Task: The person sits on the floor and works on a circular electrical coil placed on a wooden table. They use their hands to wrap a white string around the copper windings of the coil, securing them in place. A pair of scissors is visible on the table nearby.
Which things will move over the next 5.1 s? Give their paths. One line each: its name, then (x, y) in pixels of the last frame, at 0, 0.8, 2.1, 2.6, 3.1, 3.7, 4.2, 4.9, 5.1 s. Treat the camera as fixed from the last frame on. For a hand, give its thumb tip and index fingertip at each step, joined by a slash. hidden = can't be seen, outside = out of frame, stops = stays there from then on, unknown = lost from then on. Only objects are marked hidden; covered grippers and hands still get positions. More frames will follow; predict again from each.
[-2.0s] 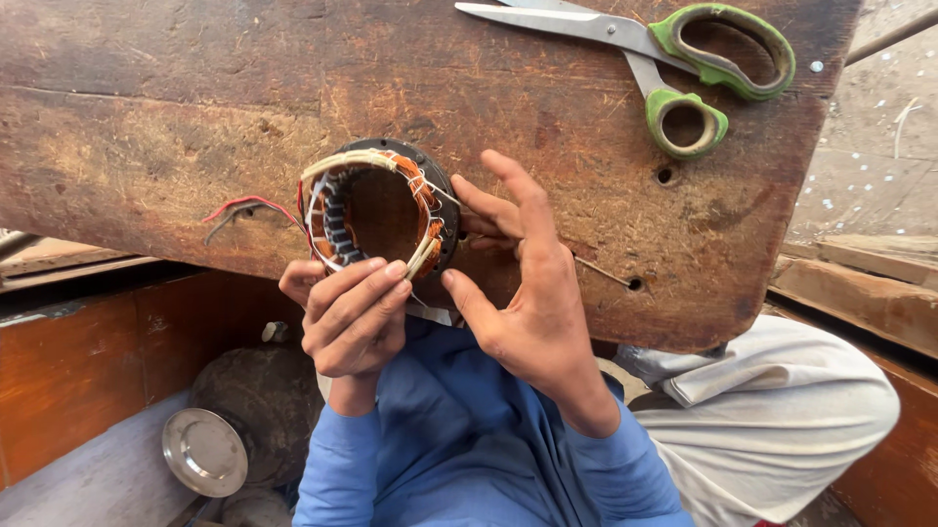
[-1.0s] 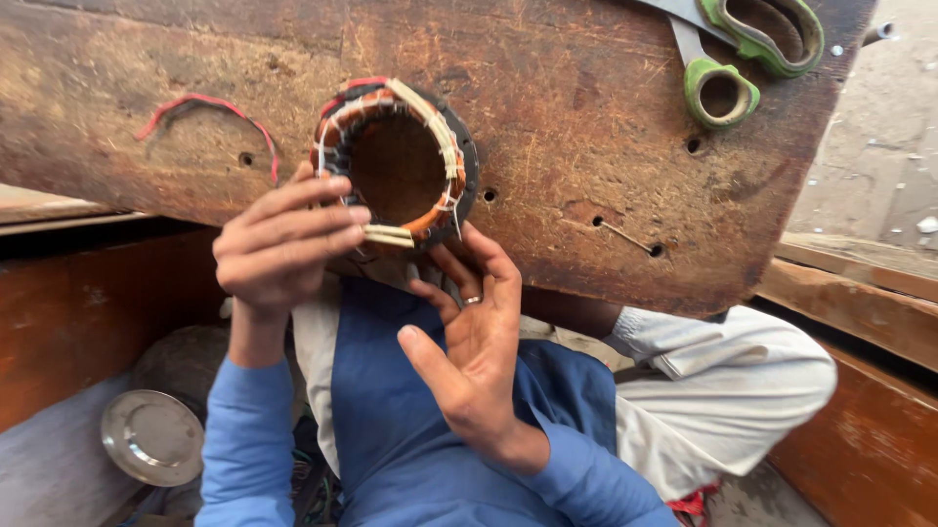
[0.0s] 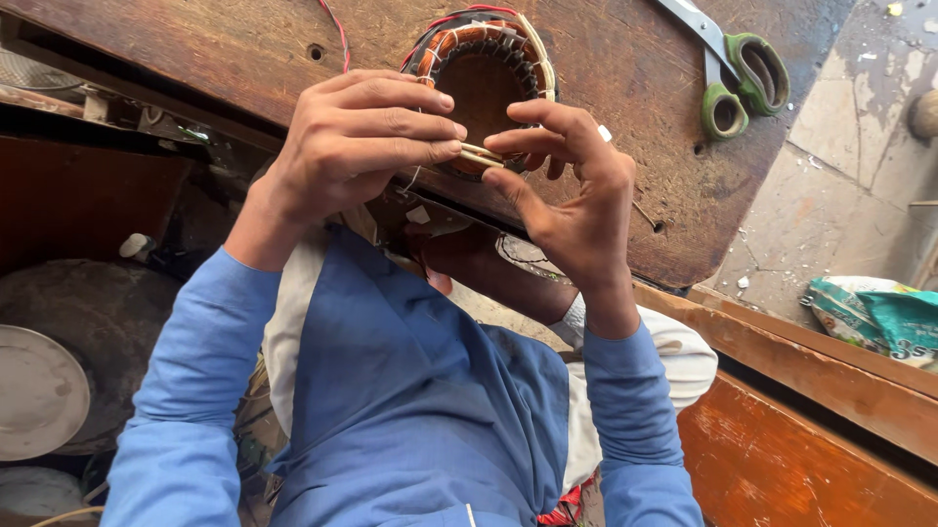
copper-wound circular stator coil: (478, 91) (474, 96) (484, 97) (491, 111) (494, 125) stops
left hand: (416, 148)/(450, 146) (433, 156)/(443, 101) (439, 153)/(440, 137) (456, 198)/(469, 164) (454, 183)/(462, 167) (443, 172)/(446, 172) (440, 172)/(453, 158) (443, 163)/(453, 143) (451, 164)/(459, 141)
right hand: (486, 170)/(519, 111) (503, 157)/(544, 112) (505, 167)/(539, 117) (523, 170)/(544, 127) (522, 173)/(538, 141) (520, 176)/(545, 140) (518, 183)/(521, 183) (509, 190)/(511, 184) (512, 183)/(517, 177)

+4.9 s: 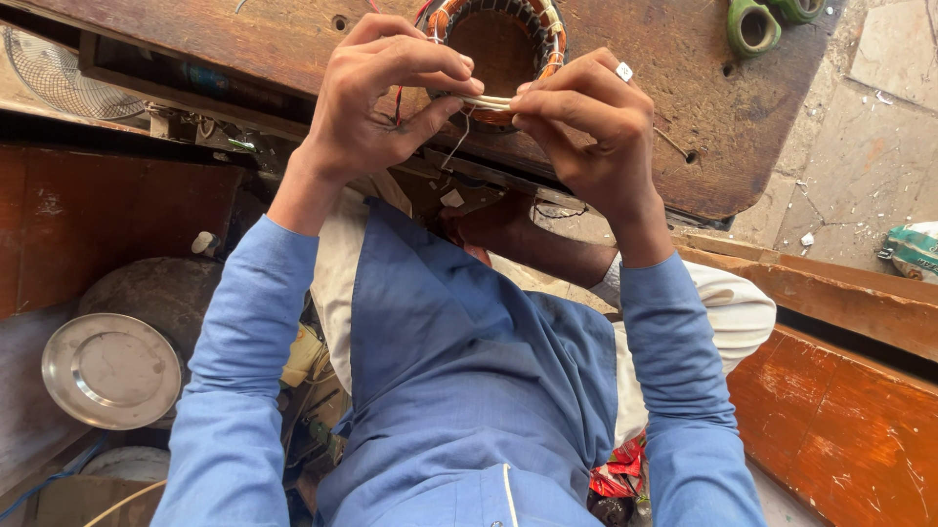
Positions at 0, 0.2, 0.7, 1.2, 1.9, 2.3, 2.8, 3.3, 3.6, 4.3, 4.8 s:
copper-wound circular stator coil: (494, 50) (494, 53) (499, 57) (505, 69) (504, 80) (511, 72) (508, 64) (507, 67) (503, 70) (513, 73) (520, 98)
left hand: (453, 101)/(458, 72) (460, 100)/(463, 68) (475, 113)/(484, 103) (491, 131)/(501, 122) (498, 128)/(503, 126) (501, 126)/(502, 123) (500, 121)/(502, 118) (499, 120)/(499, 120) (505, 119)/(503, 119) (500, 122)/(511, 127) (512, 136)/(512, 140)
right hand: (517, 116)/(517, 105) (519, 109)/(522, 97) (519, 116)/(527, 107) (534, 115)/(546, 104) (552, 116)/(562, 94) (547, 124)/(570, 95) (544, 110)/(564, 71) (550, 113)/(566, 68) (539, 101)/(553, 97) (561, 108)/(566, 91) (468, 188)/(477, 179)

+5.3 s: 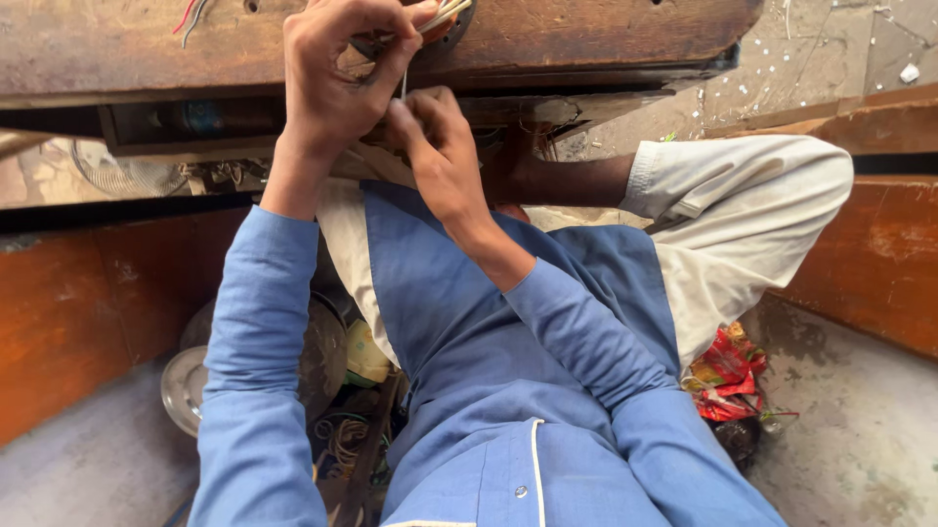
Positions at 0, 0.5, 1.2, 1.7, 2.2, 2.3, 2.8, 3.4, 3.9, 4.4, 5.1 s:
copper-wound circular stator coil: (406, 12) (405, 20) (368, 40) hidden hidden hidden hidden outside outside outside outside
white binding string: (405, 83) (422, 75) (447, 117) (462, 141) (439, 96) (434, 86) (515, 175) (497, 133) (482, 97) (495, 149) (501, 105)
left hand: (409, 33)/(409, 31) (405, 31)/(398, 35) (397, 49)/(387, 56) (417, 47)/(402, 55) unknown
right hand: (391, 101)/(395, 100) (490, 50)/(467, 91) (418, 55)/(432, 88) (433, 56)/(445, 99) (438, 51)/(438, 85) (454, 61)/(442, 79) (648, 301)/(643, 329) (394, 146)/(431, 83) (523, 167)/(505, 187) (612, 331)/(580, 298) (611, 112)/(631, 76)

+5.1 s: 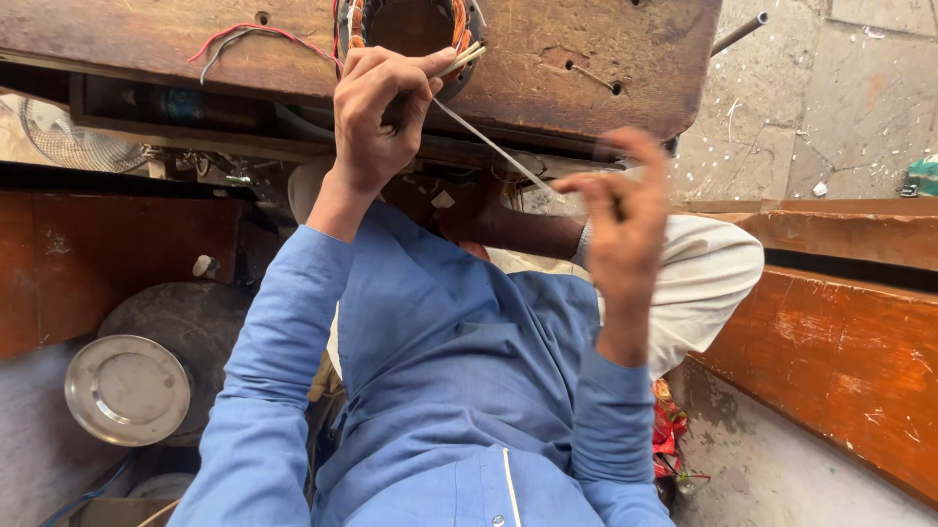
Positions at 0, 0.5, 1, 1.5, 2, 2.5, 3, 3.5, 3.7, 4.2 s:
copper-wound circular stator coil: (412, 32) (412, 32) (413, 27) (411, 14) (404, 12) (400, 9) (405, 13) (394, 22) stops
white binding string: (495, 148) (447, 132) (456, 116) (442, 106) (463, 150) (439, 120) (436, 108) (452, 21) (433, 9) (466, 79)
left hand: (432, 78)/(421, 96) (436, 78)/(424, 94) (435, 78)/(429, 88) (439, 82)/(431, 82) (432, 82)/(428, 82) (433, 68)/(426, 70) (429, 69)/(429, 66) (425, 76)/(424, 74) (423, 77)/(422, 75) (427, 76)/(422, 82)
right hand: (588, 170)/(607, 144) (477, 154)/(475, 145) (488, 124)/(499, 132) (462, 78)/(471, 93) (497, 123)/(465, 115) (454, 69)/(460, 99) (457, 84)/(456, 107) (436, 40)/outside (428, 26)/outside (531, 25)/(540, 9)

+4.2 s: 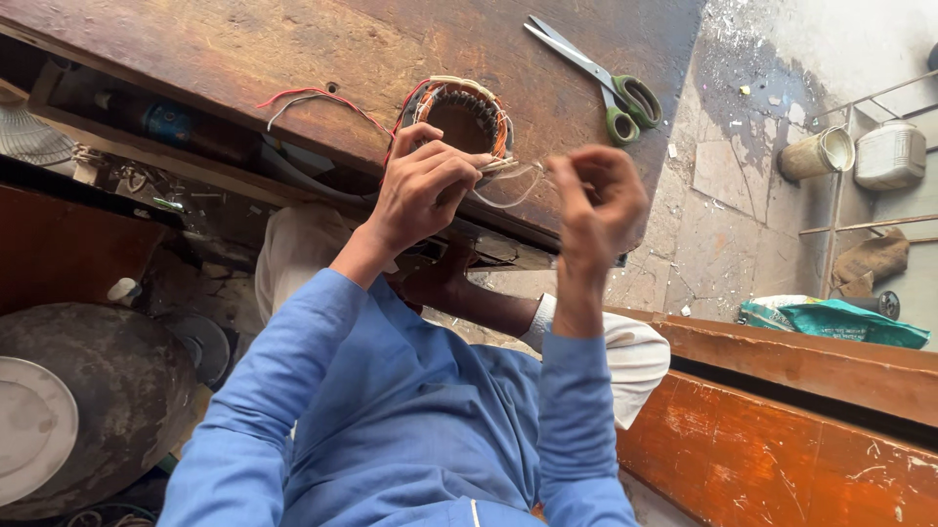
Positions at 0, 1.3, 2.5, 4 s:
white binding string: (509, 187) (481, 196) (486, 188) (482, 180)
right hand: (561, 160)/(572, 153) (514, 160)/(515, 153) (493, 202)/(522, 174) (488, 184)/(490, 191)

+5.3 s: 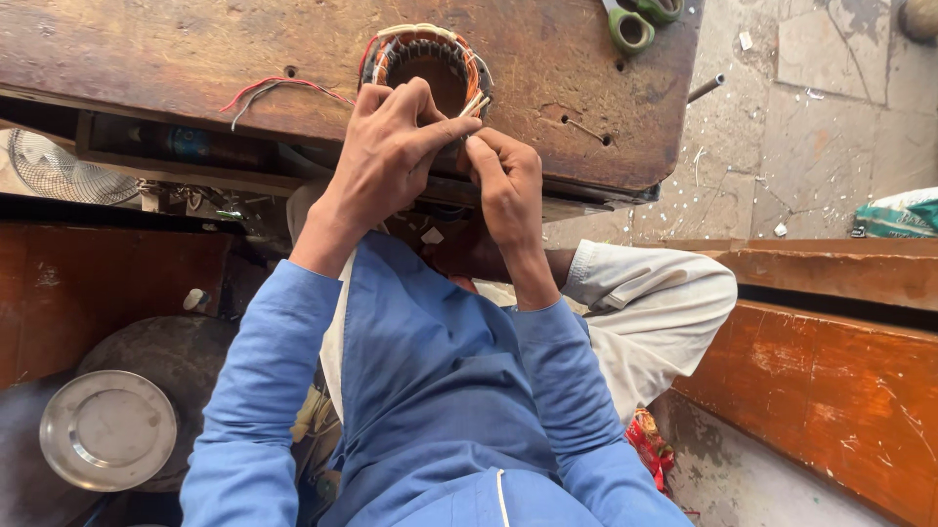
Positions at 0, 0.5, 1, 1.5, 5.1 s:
copper-wound circular stator coil: (425, 85) (426, 84) (412, 86) (407, 107) hidden
left hand: (439, 141)/(474, 118) (450, 140)/(473, 120) (444, 140)/(463, 123) (445, 143)/(461, 125) (443, 163)/(430, 160)
right hand: (477, 137)/(469, 168) (468, 145)/(466, 181) (467, 143)/(461, 178) (466, 137)/(459, 164) (481, 151)/(506, 185)

